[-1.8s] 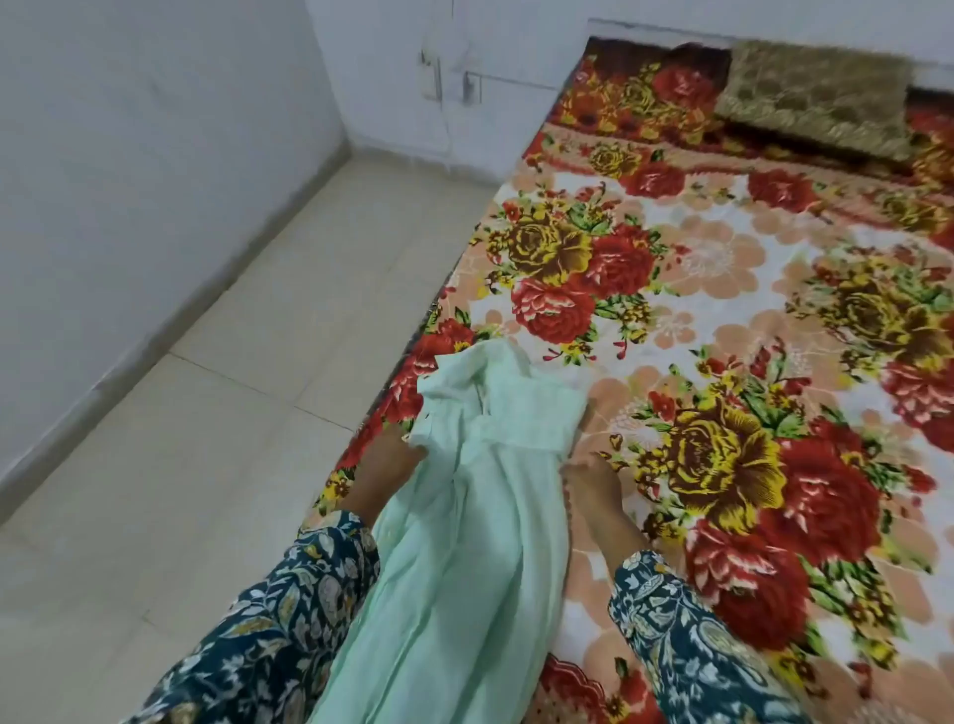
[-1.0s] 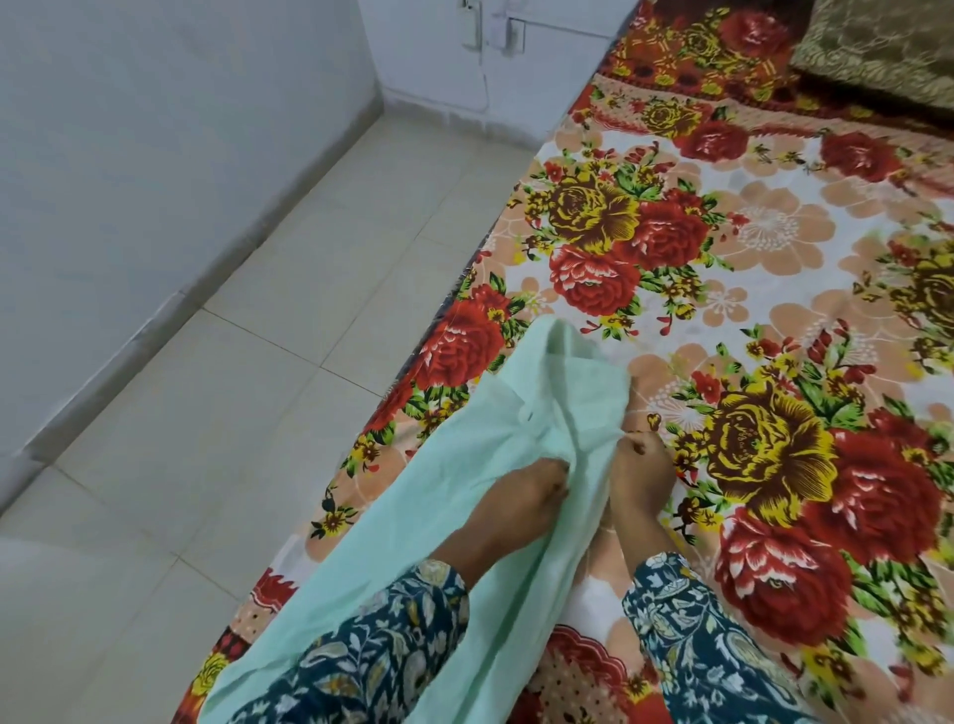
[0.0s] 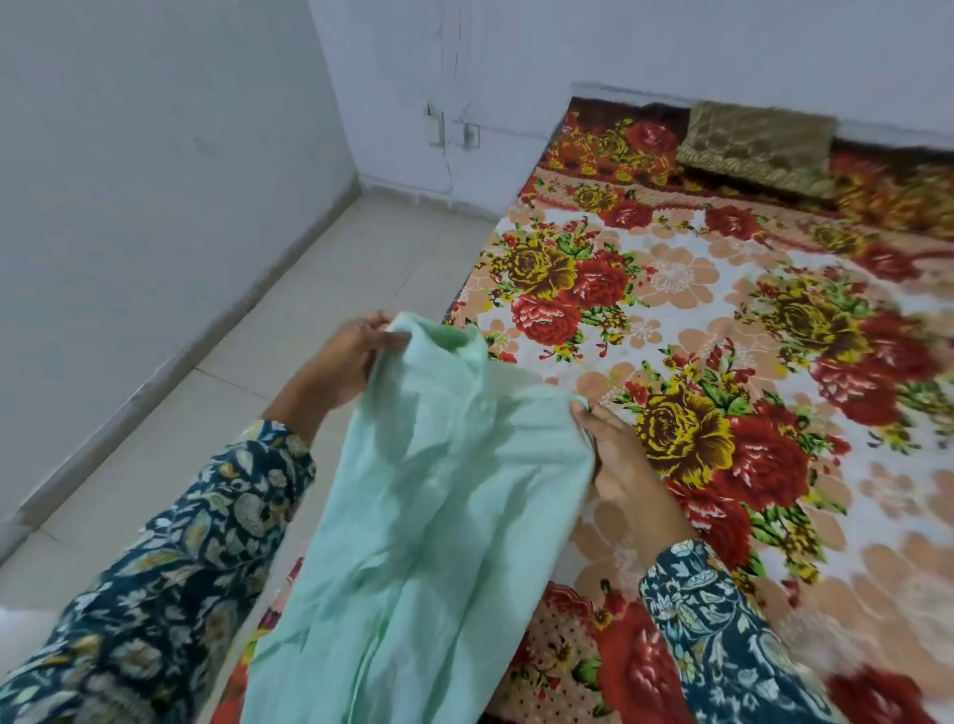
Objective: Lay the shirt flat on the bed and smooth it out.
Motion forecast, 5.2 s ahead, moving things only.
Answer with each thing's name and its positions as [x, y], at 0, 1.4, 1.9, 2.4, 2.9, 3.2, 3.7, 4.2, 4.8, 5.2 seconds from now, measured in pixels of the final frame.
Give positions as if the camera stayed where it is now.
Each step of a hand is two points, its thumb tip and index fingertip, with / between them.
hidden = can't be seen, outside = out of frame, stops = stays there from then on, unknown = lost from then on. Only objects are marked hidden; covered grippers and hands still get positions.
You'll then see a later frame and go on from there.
mint green button-up shirt: [432, 545] hidden hidden hidden [835, 717] [743, 636] [751, 612] [745, 598] [789, 719] outside

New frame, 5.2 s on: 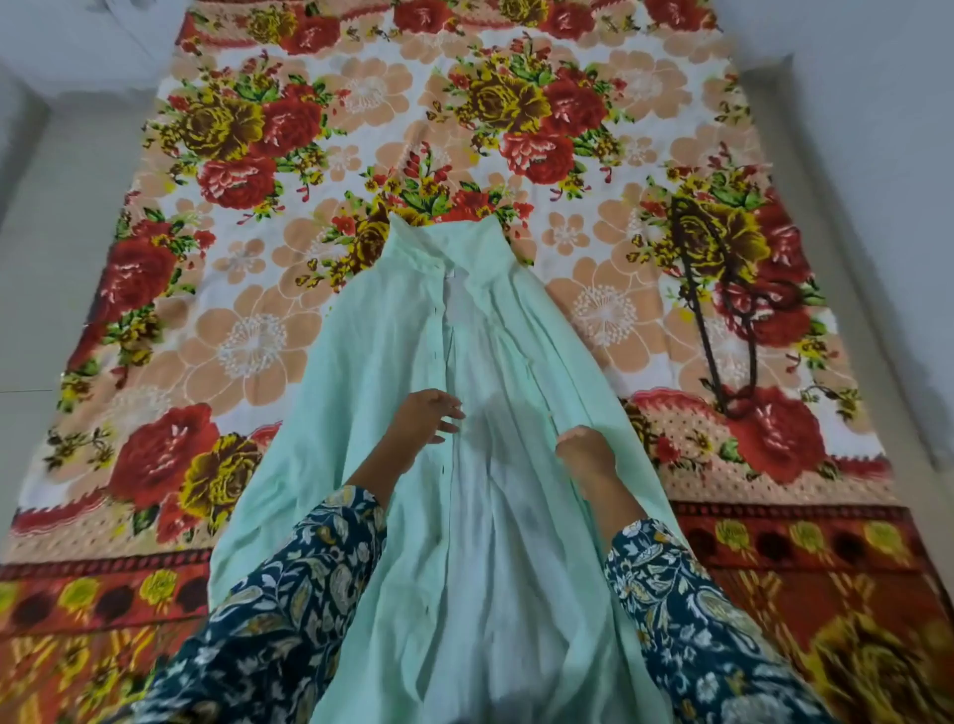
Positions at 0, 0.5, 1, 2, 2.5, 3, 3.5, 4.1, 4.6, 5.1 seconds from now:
mint green button-up shirt: [470, 493] [480, 532] [475, 541] [478, 597] [476, 593] [449, 579] [462, 584] [463, 565] [465, 566] [458, 586]
left hand: [450, 403]/[462, 407] [557, 562]/[537, 568] [502, 679]/[486, 656] outside outside outside outside outside outside outside
right hand: [561, 450]/[556, 451] [516, 615]/[517, 582] [596, 714]/[586, 680] outside outside outside outside [491, 701]/[509, 698] [515, 702]/[517, 681] outside

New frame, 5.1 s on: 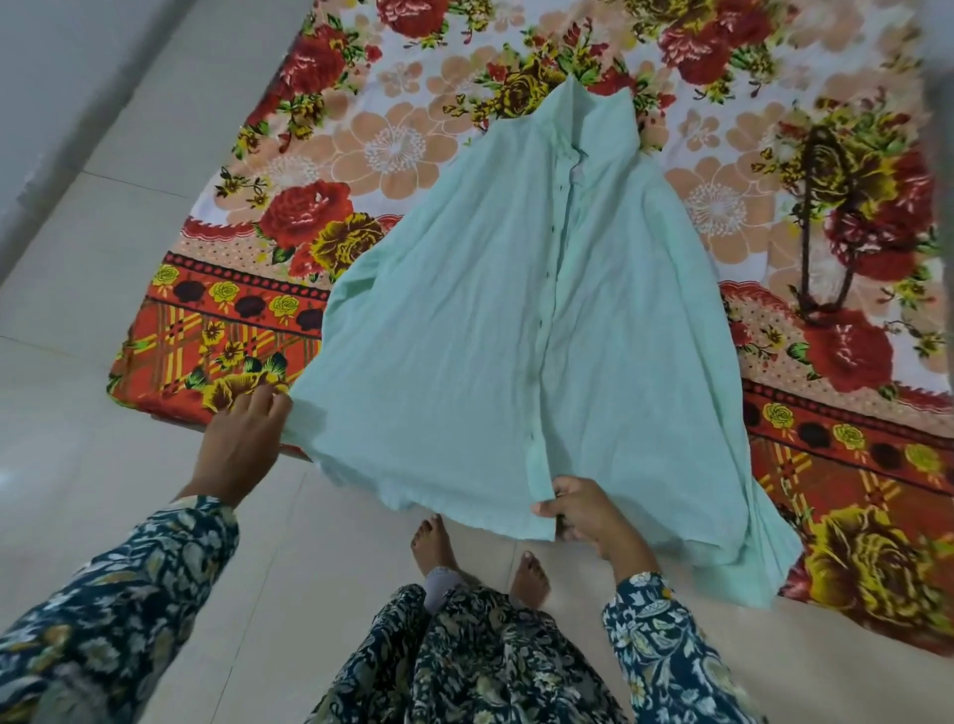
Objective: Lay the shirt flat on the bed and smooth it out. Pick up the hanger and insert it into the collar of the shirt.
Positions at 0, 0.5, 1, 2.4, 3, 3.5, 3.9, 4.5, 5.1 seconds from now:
mint green button-up shirt: [544, 336] [540, 331] [536, 323] [539, 310] [538, 317] [538, 317] [536, 320] [532, 322] [526, 333]
black plastic clothes hanger: [830, 221] [830, 221] [830, 221] [830, 221] [830, 221] [828, 232] [779, 187] [671, 161] [587, 153]
left hand: [256, 445]/[268, 417] [294, 429]/[309, 404] [356, 331]/[362, 342] [562, 134]/[554, 144] [683, 132]/[688, 137] [762, 172]/[771, 175] [657, 118]/[644, 94] [560, 60]/[562, 52] [610, 112]/[621, 100]
right hand: [533, 514]/[532, 501] [518, 493]/[531, 504] [526, 394]/[519, 391] [605, 158]/[598, 172] [743, 178]/[734, 178] [845, 266]/[857, 269] [815, 205]/[817, 198] [734, 150]/[732, 144] [640, 131]/[626, 127]

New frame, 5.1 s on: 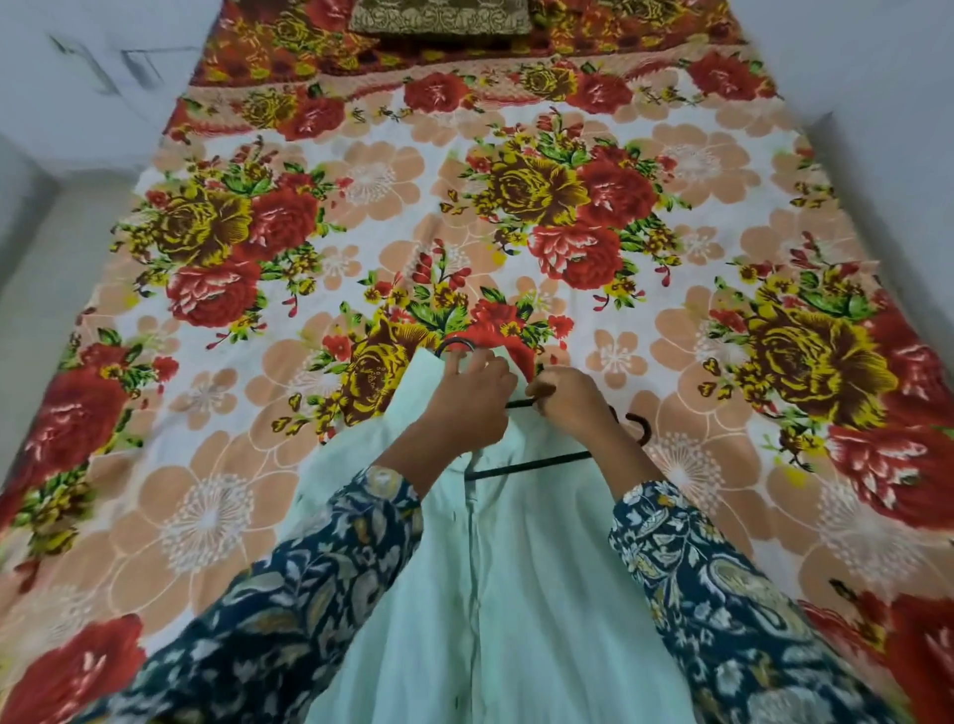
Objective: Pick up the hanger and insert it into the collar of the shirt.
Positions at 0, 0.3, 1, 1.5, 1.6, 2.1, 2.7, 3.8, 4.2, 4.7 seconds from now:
mint green button-up shirt: [484, 627] [483, 620] [490, 609] [495, 606] [488, 604] [488, 605] [480, 599] [477, 641] outside outside
black plastic clothes hanger: [484, 440] [470, 407] [452, 441] [451, 456] [445, 449] [454, 448] stops
left hand: [496, 403]/[506, 371] [476, 366]/[491, 362] [480, 397]/[492, 397] [434, 446]/[448, 436] [432, 445]/[445, 437] [452, 436]/[462, 433] [402, 390]/[386, 397] [417, 486]/[418, 476] [443, 658]/[458, 662] outside
right hand: [545, 400]/[525, 392] [547, 426]/[547, 427] [620, 392]/[619, 409] [588, 383]/[587, 390] [586, 379]/[587, 385] [584, 361]/[589, 369] [546, 387]/[548, 389] [492, 485]/[490, 487] [550, 658]/[530, 662] outside

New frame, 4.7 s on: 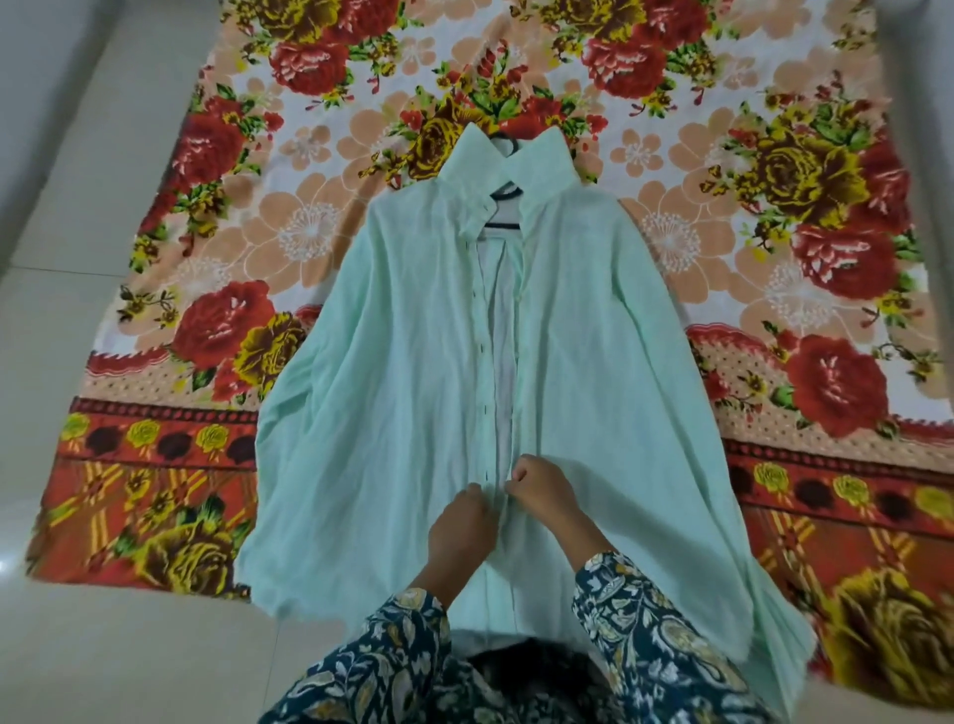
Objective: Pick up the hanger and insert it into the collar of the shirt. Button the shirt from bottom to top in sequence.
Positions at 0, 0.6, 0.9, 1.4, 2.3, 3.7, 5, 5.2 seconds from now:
mint green button-up shirt: [499, 403] [492, 426] [488, 431] [488, 425] [488, 424] [485, 420] [487, 425] [492, 431]
left hand: [486, 502]/[483, 512] [488, 540]/[490, 543] [454, 556]/[454, 557] [453, 557]/[448, 564] [476, 559]/[480, 566] [459, 554]/[433, 561] [480, 555]/[472, 562] [481, 555]/[477, 564]
right hand: [510, 484]/[517, 485] [513, 541]/[504, 555] [487, 537]/[497, 546] [484, 551]/[488, 554] [498, 556]/[488, 549] [487, 538]/[484, 548] [490, 556]/[487, 569] [500, 558]/[494, 567]

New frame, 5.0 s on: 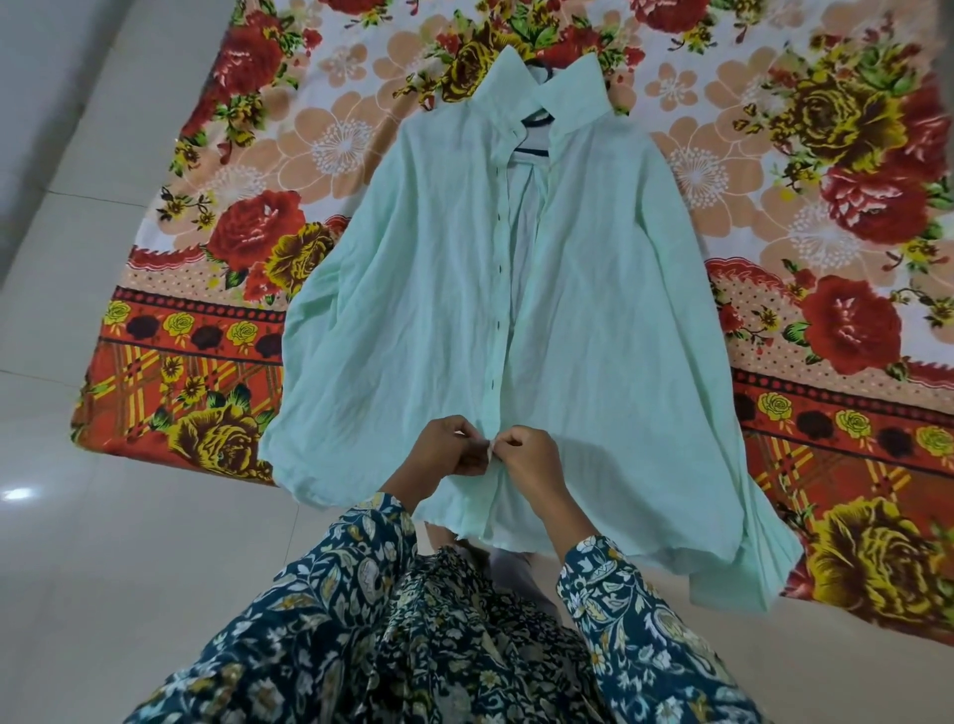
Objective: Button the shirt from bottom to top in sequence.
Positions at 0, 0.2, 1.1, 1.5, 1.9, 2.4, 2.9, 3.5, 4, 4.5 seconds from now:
left hand: [488, 443]/[480, 446] [488, 444]/[485, 448] [476, 385]/[476, 387] [474, 388]/[480, 390] [477, 370]/[485, 377] [478, 380]/[480, 383] [484, 314]/[483, 313] [488, 310]/[490, 316] [496, 311]/[496, 309] [509, 271]/[492, 281]
right hand: [497, 445]/[493, 458] [506, 449]/[500, 455] [510, 380]/[507, 384] [489, 380]/[488, 377] [494, 383]/[489, 381] [501, 387]/[506, 392] [519, 323]/[509, 322] [501, 317]/[495, 309] [503, 304]/[506, 305] [535, 278]/[526, 278]

